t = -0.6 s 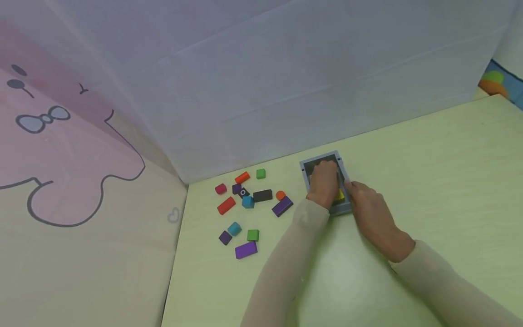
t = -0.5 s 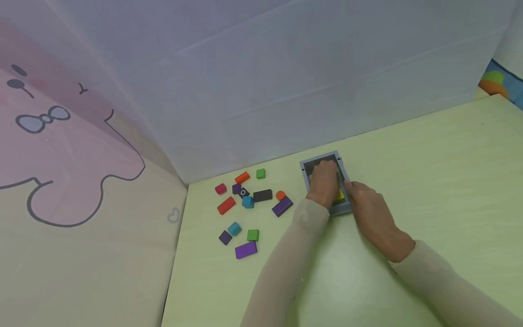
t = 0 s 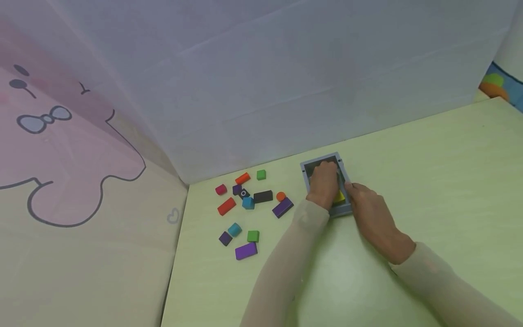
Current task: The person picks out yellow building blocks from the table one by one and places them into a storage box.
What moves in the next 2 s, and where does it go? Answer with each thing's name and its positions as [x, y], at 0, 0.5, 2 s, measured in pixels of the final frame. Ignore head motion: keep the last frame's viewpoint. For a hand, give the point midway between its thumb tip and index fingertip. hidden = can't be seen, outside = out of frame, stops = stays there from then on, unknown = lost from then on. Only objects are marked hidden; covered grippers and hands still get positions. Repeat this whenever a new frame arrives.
left hand: [332, 175] [331, 175] [309, 187]

